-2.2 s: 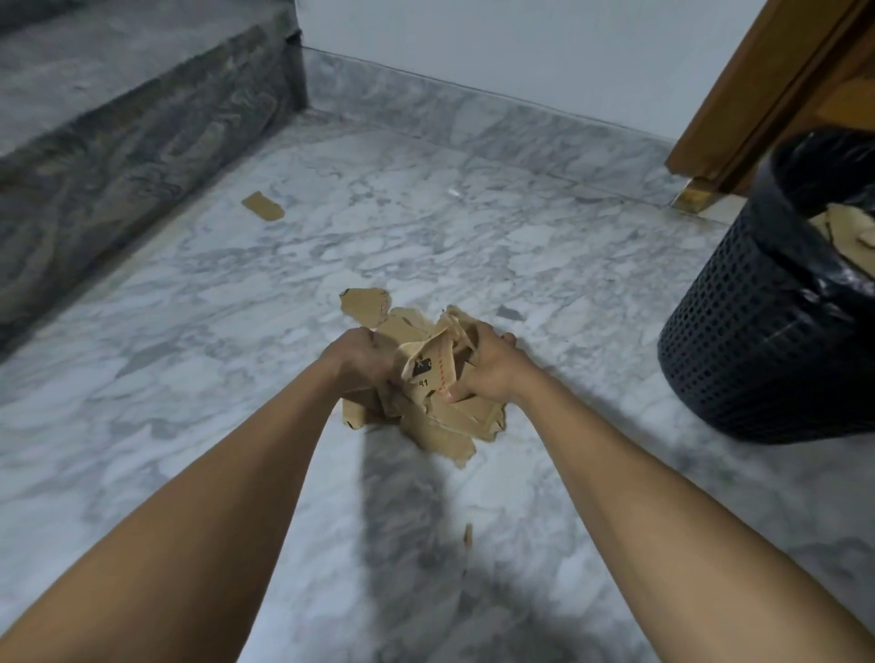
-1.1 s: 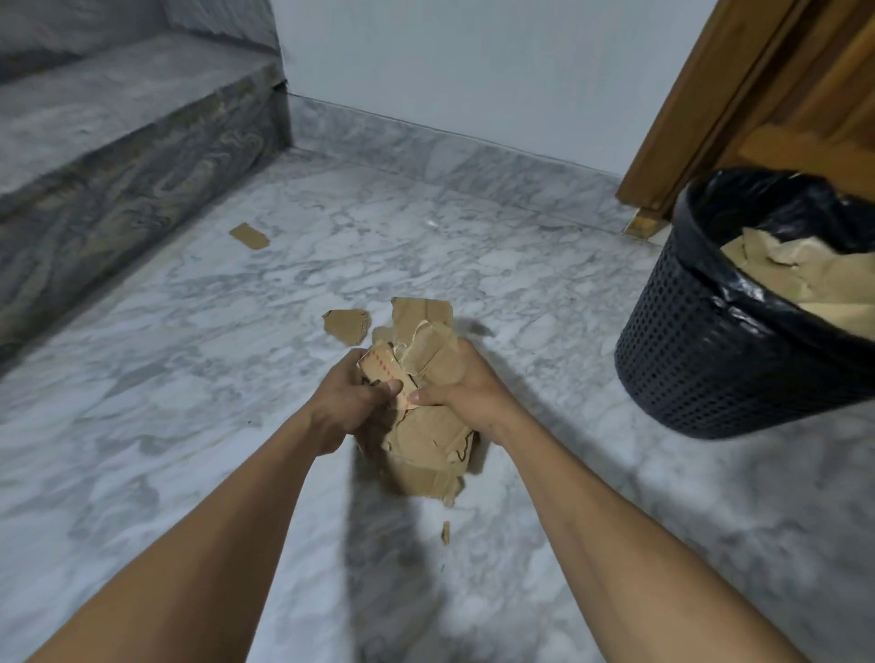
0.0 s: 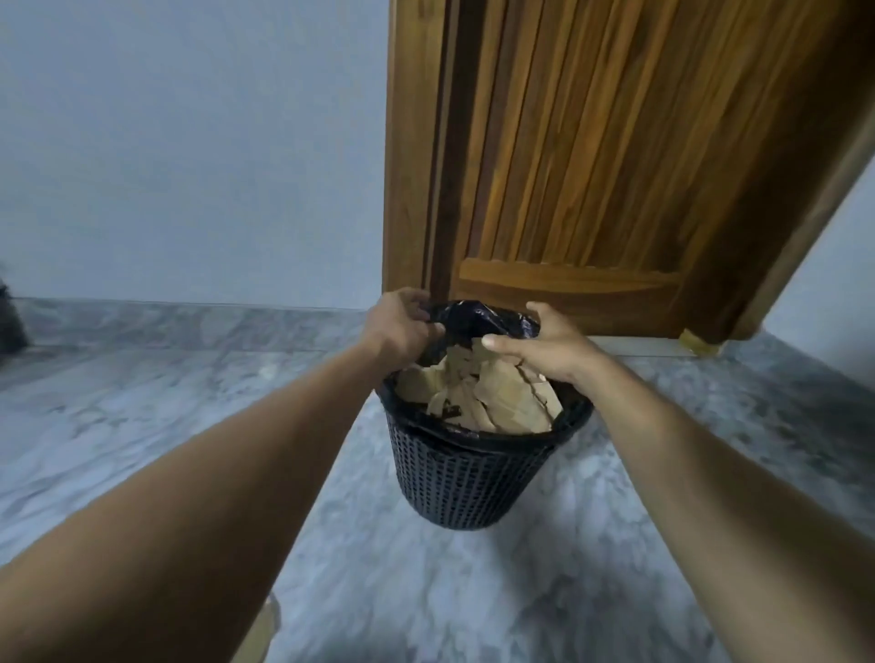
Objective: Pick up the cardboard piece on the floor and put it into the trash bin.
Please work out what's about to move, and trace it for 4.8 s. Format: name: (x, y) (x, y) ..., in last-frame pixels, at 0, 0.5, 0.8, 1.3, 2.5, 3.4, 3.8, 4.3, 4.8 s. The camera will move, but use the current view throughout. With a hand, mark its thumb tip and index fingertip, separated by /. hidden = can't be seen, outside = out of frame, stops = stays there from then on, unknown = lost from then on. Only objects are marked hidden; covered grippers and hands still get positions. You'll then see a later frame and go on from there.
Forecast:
rounded cardboard scrap: (32, 567) (32, 567) (32, 567) outside hidden hidden hidden hidden (352, 329)
triangular cardboard scrap: hidden (150, 565) (150, 565) (124, 511) (198, 585) (308, 605) outside (296, 615) (455, 305)
creased rectangular cardboard piece: (260, 632) (260, 632) (203, 639) (188, 547) (262, 630) outside outside (338, 650) (476, 318)
left hand: (445, 327)/(427, 300) (144, 458)/(144, 438) (74, 590)/(79, 552) (15, 535)/outside (93, 616)/(47, 615) (189, 615)/(194, 560) (202, 661)/(198, 622) (193, 609)/(201, 564) (333, 328)/(335, 292)
right hand: (480, 337)/(525, 302) (231, 426)/(266, 364) outside/(192, 562) (84, 558)/(122, 514) (144, 622)/(215, 551) (256, 644)/(316, 583) outside/(308, 641) (261, 648)/(304, 569) (440, 309)/(467, 275)

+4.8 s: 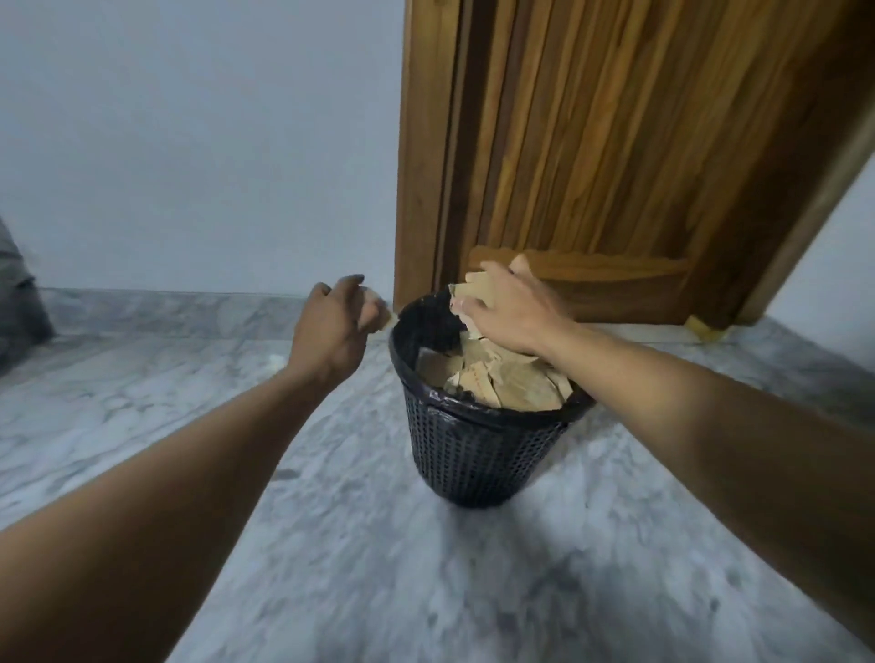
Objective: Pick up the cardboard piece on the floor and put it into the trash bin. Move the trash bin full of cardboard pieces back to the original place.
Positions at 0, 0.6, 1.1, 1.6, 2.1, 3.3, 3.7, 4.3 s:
bunch of torn cardboard pieces: (506, 380) (502, 384) (481, 360) (710, 57) outside hidden hidden hidden
black mesh trash bin with liner: (481, 403) (485, 391) (464, 353) outside hidden hidden hidden hidden
left hand: (357, 313)/(358, 278) (398, 352)/(400, 317) (380, 325)/(390, 291) outside outside unknown
right hand: (459, 294)/(484, 261) (583, 359)/(588, 330) (555, 330)/(563, 290) outside unknown

